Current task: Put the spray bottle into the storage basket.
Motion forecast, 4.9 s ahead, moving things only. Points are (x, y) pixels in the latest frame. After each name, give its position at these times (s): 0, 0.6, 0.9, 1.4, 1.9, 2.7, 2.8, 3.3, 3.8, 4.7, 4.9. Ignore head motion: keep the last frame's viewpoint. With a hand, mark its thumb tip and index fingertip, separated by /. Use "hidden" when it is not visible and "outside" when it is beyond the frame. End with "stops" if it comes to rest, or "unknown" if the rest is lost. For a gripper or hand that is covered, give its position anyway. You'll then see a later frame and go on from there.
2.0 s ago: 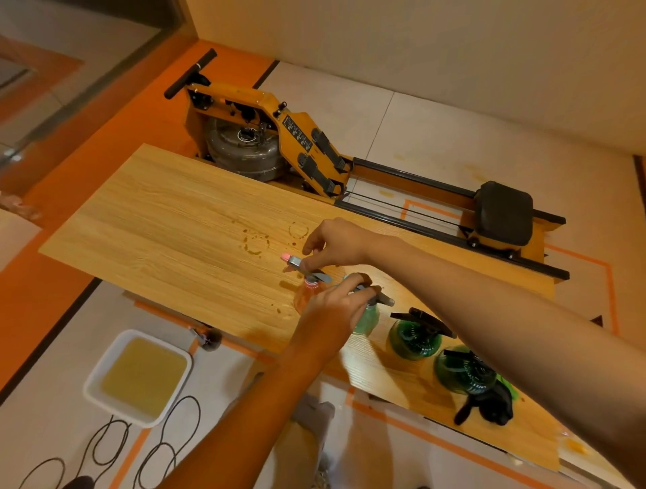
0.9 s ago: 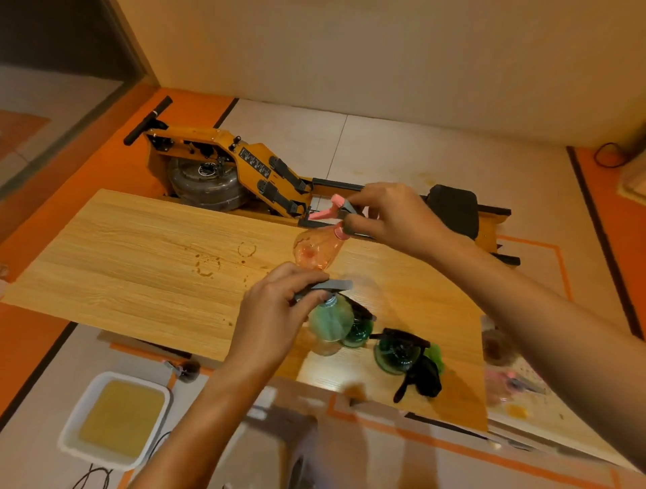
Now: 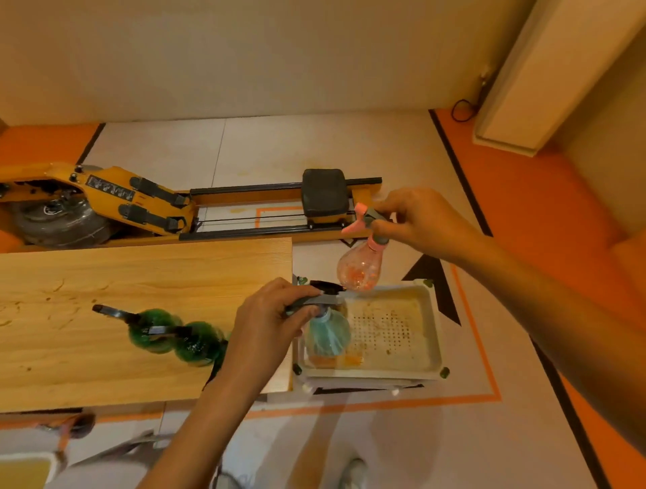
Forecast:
pink spray bottle: (361, 258) (379, 308) (368, 309) stops
light teal spray bottle: (327, 330) (374, 346) (367, 349) (360, 348) stops
dark green spray bottle: (153, 330) (153, 330) (153, 330) (153, 330) (153, 330) (154, 331) (157, 330) (142, 314) (253, 307) (407, 302) (404, 305)
dark green spray bottle: (198, 343) (198, 343) (198, 343) (198, 343) (198, 343) (194, 345) (195, 345) (177, 356) (293, 382) (412, 348) (406, 349)
left hand: (314, 308)/(321, 294) (379, 326)/(381, 316) (373, 334)/(375, 327) (361, 338)/(362, 322) (291, 358)/(295, 338) (109, 323)/(122, 299) (110, 322)/(124, 302) (95, 300)/(105, 287) (225, 281)/(235, 265) (424, 279)/(428, 271) (421, 289)/(427, 282)
right hand: (367, 222)/(371, 233) (379, 285)/(390, 291) (366, 285)/(371, 287) (365, 290)/(361, 276) (330, 324)/(330, 307) (162, 347)/(174, 316) (164, 345)/(171, 317) (154, 343)/(157, 332) (294, 381)/(299, 359) (433, 346)/(429, 333) (424, 347)/(418, 337)

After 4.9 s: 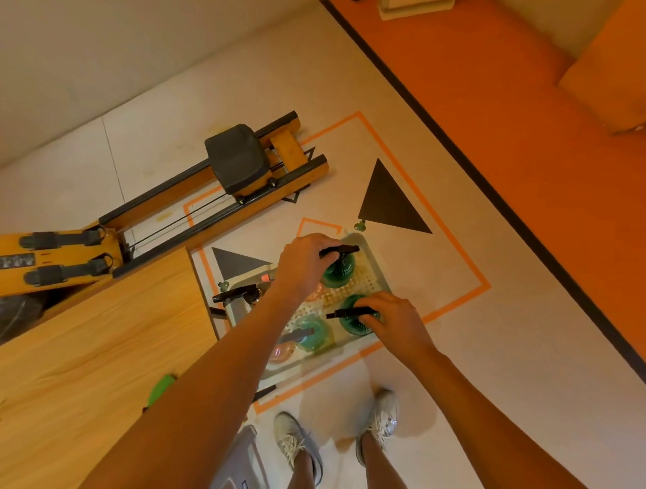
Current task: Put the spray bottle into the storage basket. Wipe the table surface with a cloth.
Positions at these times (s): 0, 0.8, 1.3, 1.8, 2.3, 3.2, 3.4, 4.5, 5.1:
dark green spray bottle: (337, 267) (341, 281) stops
black and green cloth: (160, 391) (160, 391) (160, 391) (183, 401) (135, 411) (36, 471) (28, 466) (119, 426) (202, 301)
left hand: (334, 253)/(340, 241) (320, 280)/(331, 267) (235, 335)/(245, 319) (136, 422)/(147, 388) (88, 424)/(95, 419) outside outside (18, 447)/(62, 422) (119, 374)/(111, 350)
right hand: (363, 316)/(353, 307) (347, 322)/(338, 310) (303, 348)/(307, 323) (149, 421)/(165, 390) (109, 418)/(102, 417) outside outside (66, 452)/(69, 414) (174, 327)/(182, 308)

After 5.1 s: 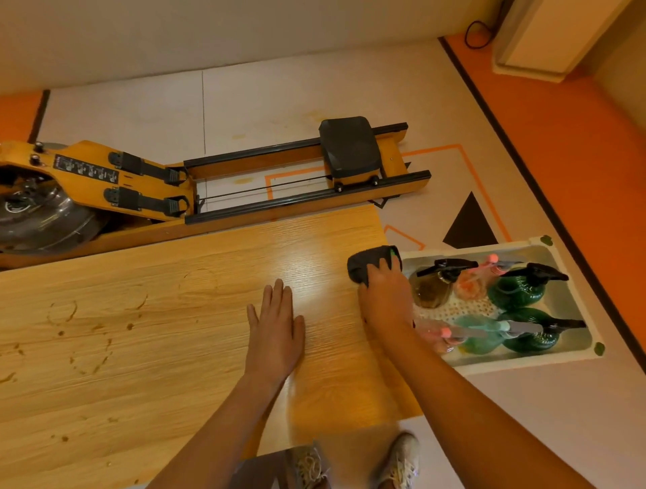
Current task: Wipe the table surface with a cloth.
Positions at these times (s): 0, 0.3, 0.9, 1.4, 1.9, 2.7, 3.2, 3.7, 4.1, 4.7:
black and green cloth: (373, 265) (368, 249) (363, 248) (371, 290) (354, 222) (375, 329) (357, 294) (352, 305) (335, 226) (336, 229)
right hand: (367, 281)/(372, 264) (354, 268)/(368, 246) (346, 260)/(359, 238) (353, 298)/(366, 273) (336, 228)/(349, 208) (355, 343)/(366, 313) (337, 304)/(348, 274) (333, 320)/(341, 292) (318, 235)/(328, 214) (320, 237)/(329, 215)

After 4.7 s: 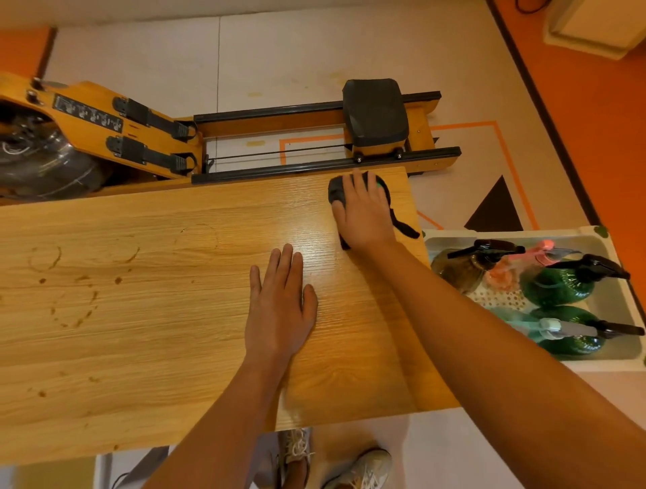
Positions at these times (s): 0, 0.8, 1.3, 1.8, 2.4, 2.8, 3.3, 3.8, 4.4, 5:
black and green cloth: (358, 193) (356, 229) (367, 324) (363, 311) (336, 201) (345, 253) (344, 243) (357, 320) (362, 328) (324, 266)
left hand: (306, 283)/(294, 253) (305, 285)/(295, 254) (306, 284)/(295, 252) (305, 284)/(294, 253) (298, 283)/(294, 254) (294, 286)/(294, 254) (298, 281)/(294, 253) (298, 282)/(294, 253) (373, 333)/(368, 299) (342, 277)/(330, 245)
right hand: (338, 202)/(351, 177) (338, 243)/(350, 221) (342, 341)/(355, 308) (340, 328)/(354, 294) (315, 208)/(326, 183) (324, 270)/(335, 241) (323, 254)/(336, 228) (331, 338)/(346, 304) (406, 301)/(397, 266) (384, 295)/(391, 261)

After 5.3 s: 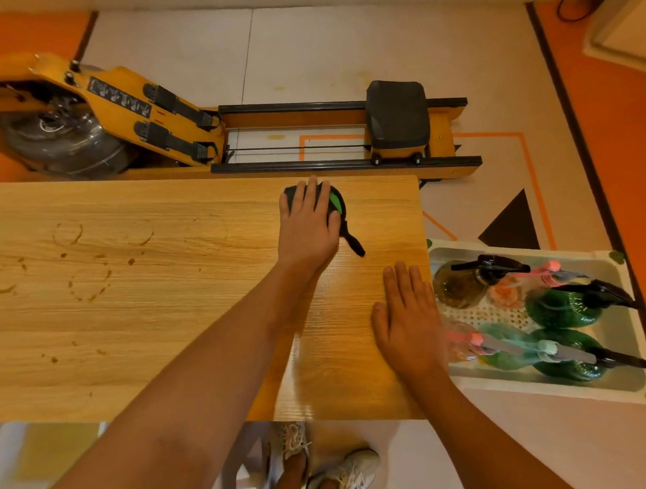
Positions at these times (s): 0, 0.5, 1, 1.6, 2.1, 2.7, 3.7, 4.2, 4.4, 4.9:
black and green cloth: (316, 205) (322, 230) (318, 275) (310, 264) (302, 352) (299, 213) (287, 213) (281, 316) (287, 253) (282, 329)
left hand: (333, 211)/(324, 185) (343, 245)/(331, 216) (339, 293)/(327, 260) (331, 280)/(319, 249) (324, 375)/(313, 337) (315, 228)/(310, 202) (307, 230)/(299, 203) (302, 338)/(294, 303) (309, 271)/(294, 241) (301, 355)/(295, 319)

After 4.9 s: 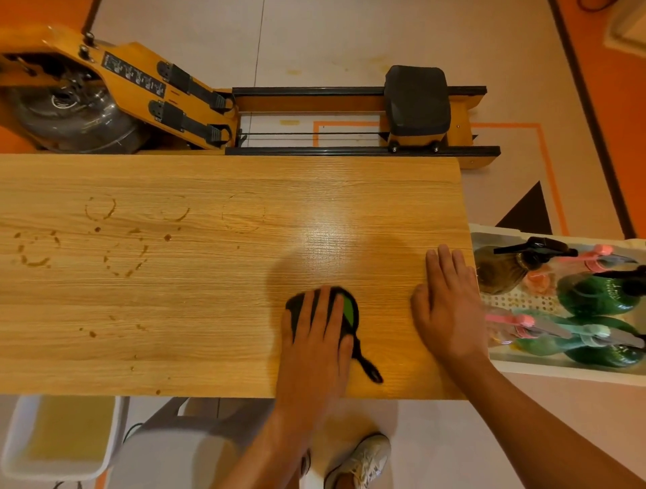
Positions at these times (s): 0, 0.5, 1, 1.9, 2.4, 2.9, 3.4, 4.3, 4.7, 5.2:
black and green cloth: (323, 310) (317, 164) (308, 275) (300, 342) (295, 297) (283, 176) (277, 261) (277, 311) (266, 323) (248, 160)
left hand: (344, 335)/(335, 299) (336, 176)/(326, 153) (328, 297)/(318, 268) (321, 367)/(310, 330) (314, 319)/(306, 284) (301, 193)/(293, 169) (297, 283)/(290, 253) (299, 329)/(293, 298) (287, 349)/(280, 316) (266, 171)/(255, 151)
right hand: (423, 283)/(435, 252) (424, 285)/(435, 253) (423, 282)/(435, 251) (399, 272)/(405, 243) (347, 263)/(353, 234) (349, 264)/(353, 236) (351, 263)/(354, 233) (349, 262)/(353, 231) (350, 264)/(354, 233) (340, 263)/(352, 231)

